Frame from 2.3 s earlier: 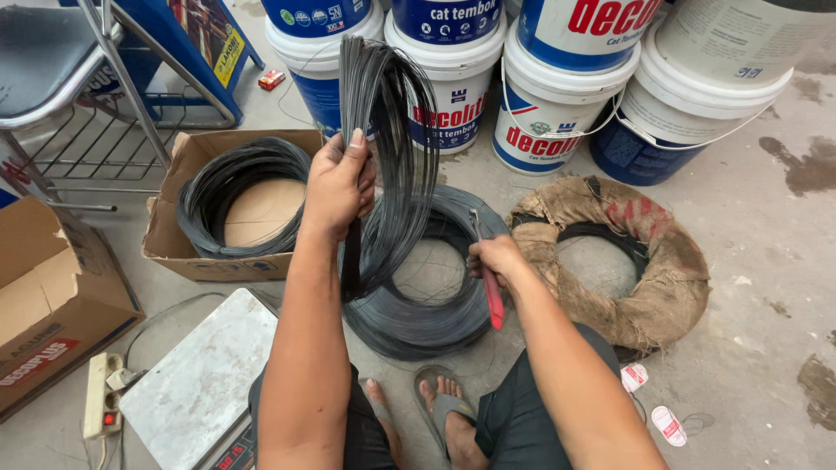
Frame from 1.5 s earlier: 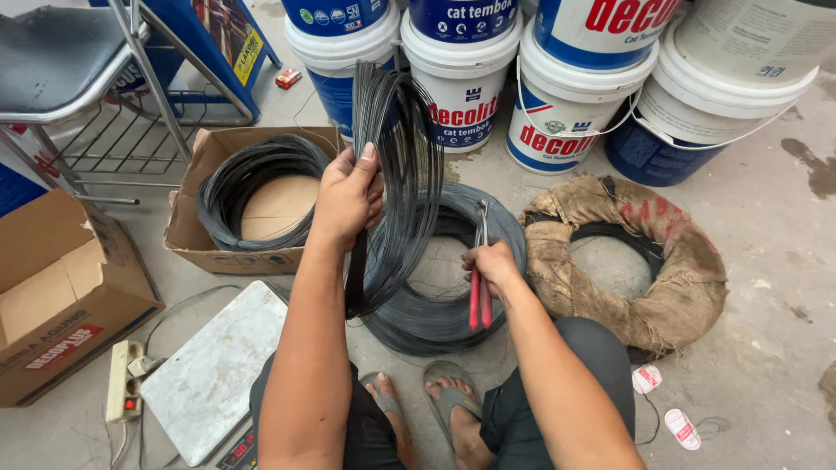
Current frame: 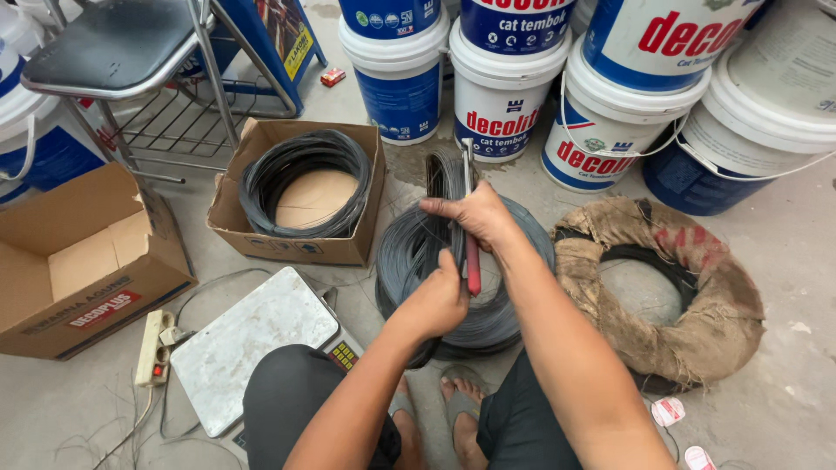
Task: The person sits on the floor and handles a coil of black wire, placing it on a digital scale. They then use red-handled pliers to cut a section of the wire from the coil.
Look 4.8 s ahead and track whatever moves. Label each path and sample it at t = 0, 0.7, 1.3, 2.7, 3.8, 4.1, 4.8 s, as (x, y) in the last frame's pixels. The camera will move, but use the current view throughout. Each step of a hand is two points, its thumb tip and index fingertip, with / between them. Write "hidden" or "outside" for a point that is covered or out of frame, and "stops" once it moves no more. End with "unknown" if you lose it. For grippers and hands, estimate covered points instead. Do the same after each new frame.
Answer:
small black wire coil: (447, 248) (466, 255) (446, 241) (453, 242) (447, 261) (448, 258) (447, 252)
red-handled pliers: (470, 219) (510, 212) (487, 223) (497, 209) (483, 216) (493, 217) (481, 217)
left hand: (465, 285)/(451, 260) (499, 304)/(485, 303) (482, 266)/(477, 271) (494, 275)/(483, 253) (466, 217)/(455, 217) (443, 186)/(445, 195) (481, 250)/(443, 200)
right hand: (413, 201)/(445, 193) (482, 170)/(487, 172) (478, 189)/(445, 191) (473, 195)/(474, 185) (458, 205)/(456, 189) (467, 208)/(463, 192) (461, 203)/(451, 188)

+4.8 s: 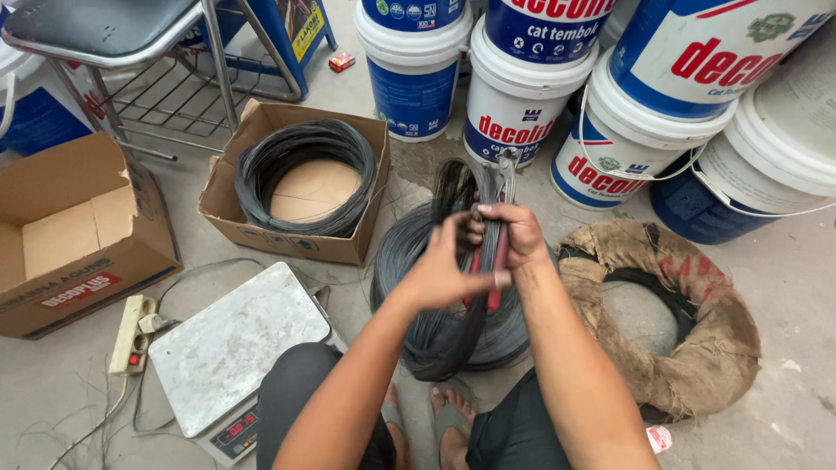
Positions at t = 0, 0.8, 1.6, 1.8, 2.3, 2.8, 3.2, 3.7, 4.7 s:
small black wire coil: (460, 268) (467, 247) (462, 261) (461, 262) (457, 278) (457, 276) (455, 268) (456, 270) (455, 226)
red-handled pliers: (499, 235) (495, 222) (502, 228) (500, 229) (497, 240) (502, 250) (504, 245) (505, 244) (473, 226)
left hand: (507, 280)/(465, 217) (486, 290)/(468, 265) (486, 365)/(479, 381) (474, 355)/(477, 367) (482, 212)/(443, 181) (488, 191)/(472, 153) (440, 196)/(406, 167) (427, 211)/(424, 213) (476, 281)/(465, 282)
right hand: (480, 218)/(469, 200) (474, 199)/(471, 188) (488, 209)/(472, 199) (492, 207)/(485, 206) (484, 196)/(478, 217) (483, 253)/(475, 228) (482, 236)/(484, 210) (485, 237)/(482, 204) (443, 204)/(452, 190)

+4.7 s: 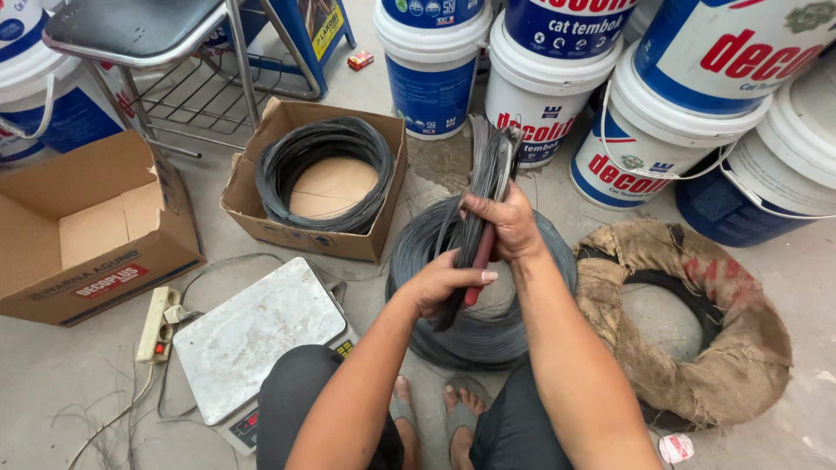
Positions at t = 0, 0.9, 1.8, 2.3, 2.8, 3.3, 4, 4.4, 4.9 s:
small black wire coil: (473, 222) (472, 225) (428, 194) (448, 204) (472, 214) (453, 220) (458, 217) (455, 220) (477, 230)
red-handled pliers: (491, 222) (562, 225) (535, 253) (537, 269) (514, 272) (549, 289) (547, 290) (555, 297) (555, 297)
left hand: (494, 277)/(482, 278) (454, 223)/(443, 242) (394, 196)/(402, 230) (421, 189)/(427, 221) (451, 204)/(452, 235) (442, 208)/(444, 238) (446, 204)/(449, 235) (450, 207)/(453, 240) (487, 246)/(477, 265)
right hand: (462, 200)/(471, 186) (554, 181)/(528, 194) (496, 239)/(511, 240) (499, 261)/(527, 255) (493, 256)/(513, 269) (530, 278)/(540, 282) (537, 297)/(565, 292) (592, 243)/(592, 257) (456, 158)/(463, 165)

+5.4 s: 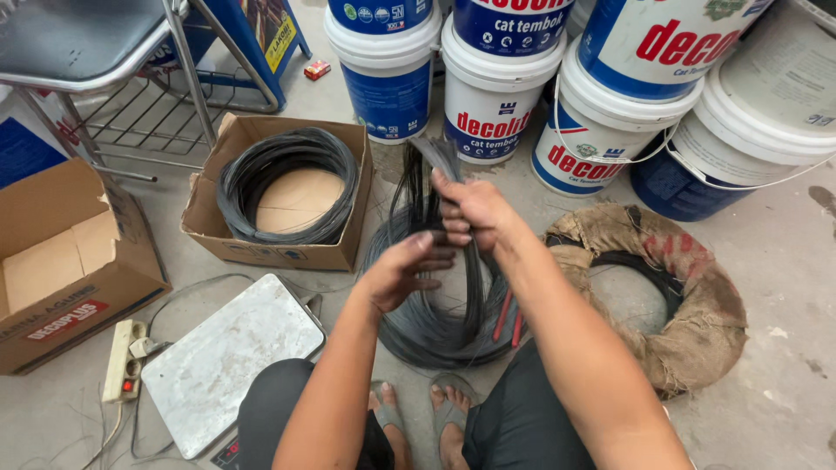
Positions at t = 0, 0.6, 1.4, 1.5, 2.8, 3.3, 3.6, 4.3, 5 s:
small black wire coil: (441, 248) (415, 233) (411, 251) (426, 252) (418, 250) (415, 267) (410, 269) (445, 265) (444, 258)
left hand: (430, 233)/(445, 236) (442, 172)/(434, 185) (435, 228)/(428, 261) (456, 256)/(451, 287) (411, 169)/(411, 191) (414, 197)/(419, 217) (388, 178)/(392, 194) (455, 216)/(460, 226) (435, 189)/(437, 204)
right hand: (434, 167)/(450, 194) (399, 272)/(408, 287) (456, 222)/(426, 232) (440, 200)/(426, 219) (397, 271)/(414, 286) (419, 281)/(414, 271) (451, 406)/(427, 336) (426, 266)/(439, 278) (436, 292)/(440, 280)

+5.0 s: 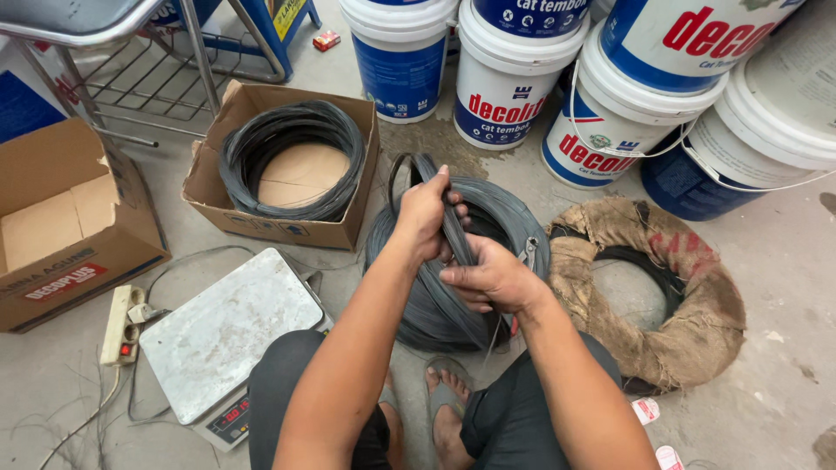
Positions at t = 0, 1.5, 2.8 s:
small black wire coil: (451, 242) (420, 245) (433, 234)
left hand: (446, 169)/(447, 186) (437, 223)/(439, 205) (403, 196)/(385, 194)
right hand: (441, 275)/(445, 263) (497, 247)/(496, 222) (540, 178)/(540, 180)

